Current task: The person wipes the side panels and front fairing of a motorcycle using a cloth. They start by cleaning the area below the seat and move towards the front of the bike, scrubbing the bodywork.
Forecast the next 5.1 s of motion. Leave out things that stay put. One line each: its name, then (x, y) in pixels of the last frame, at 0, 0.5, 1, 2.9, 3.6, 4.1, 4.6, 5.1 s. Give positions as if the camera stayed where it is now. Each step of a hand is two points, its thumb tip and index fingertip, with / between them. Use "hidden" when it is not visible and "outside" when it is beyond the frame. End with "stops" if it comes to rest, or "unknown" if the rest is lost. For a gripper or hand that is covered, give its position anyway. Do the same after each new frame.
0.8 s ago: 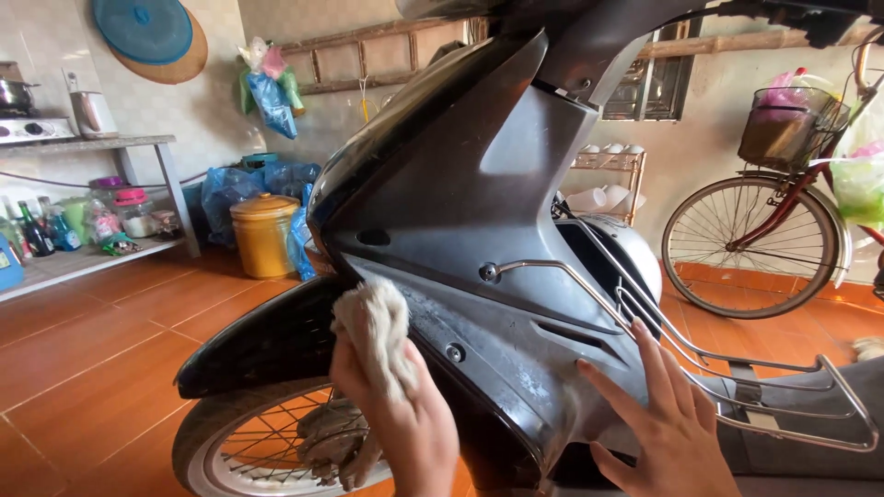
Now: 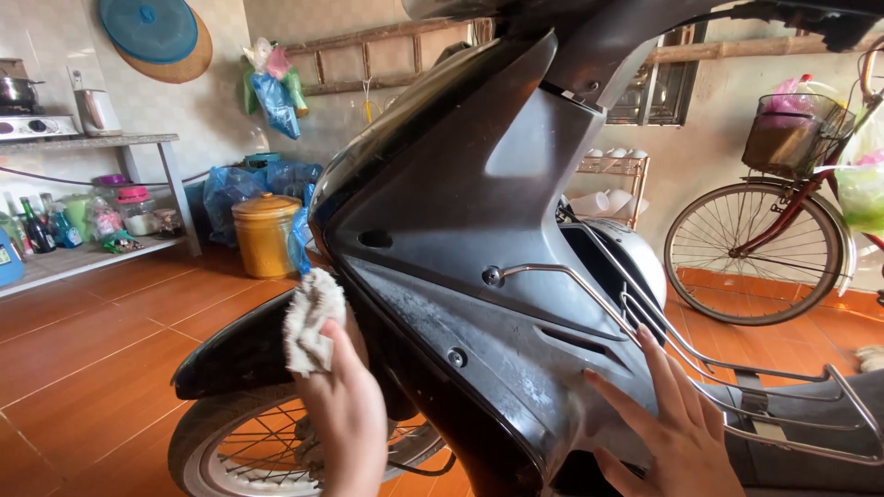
off-white cleaning cloth: (316, 322) (386, 347) (368, 336) (403, 351) (378, 340) (384, 344) (385, 346) (384, 368)
left hand: (325, 331)/(313, 316) (424, 373)/(363, 340) (397, 351)/(361, 319) (428, 372)/(399, 333) (410, 350)/(366, 318) (416, 360)/(377, 326) (418, 367)/(377, 328) (408, 374)/(375, 340)
right hand: (594, 458)/(587, 378) (593, 461)/(591, 380) (581, 454)/(597, 365) (587, 448)/(603, 367) (579, 442)/(599, 367) stops

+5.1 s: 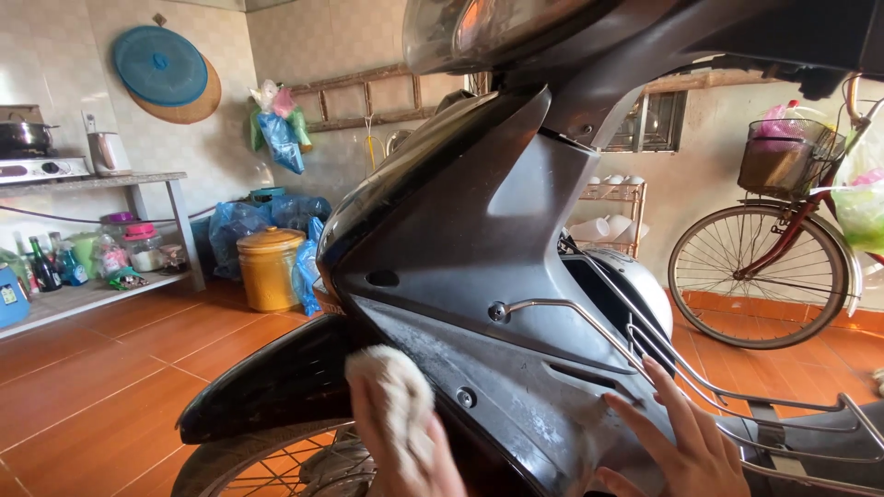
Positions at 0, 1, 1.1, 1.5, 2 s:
off-white cleaning cloth: (392, 402) (464, 452) (480, 473) (378, 353) (478, 438)
left hand: (416, 407)/(383, 373) (515, 488)/(482, 445) outside/(499, 468) (423, 390)/(363, 346) (503, 456)/(499, 424)

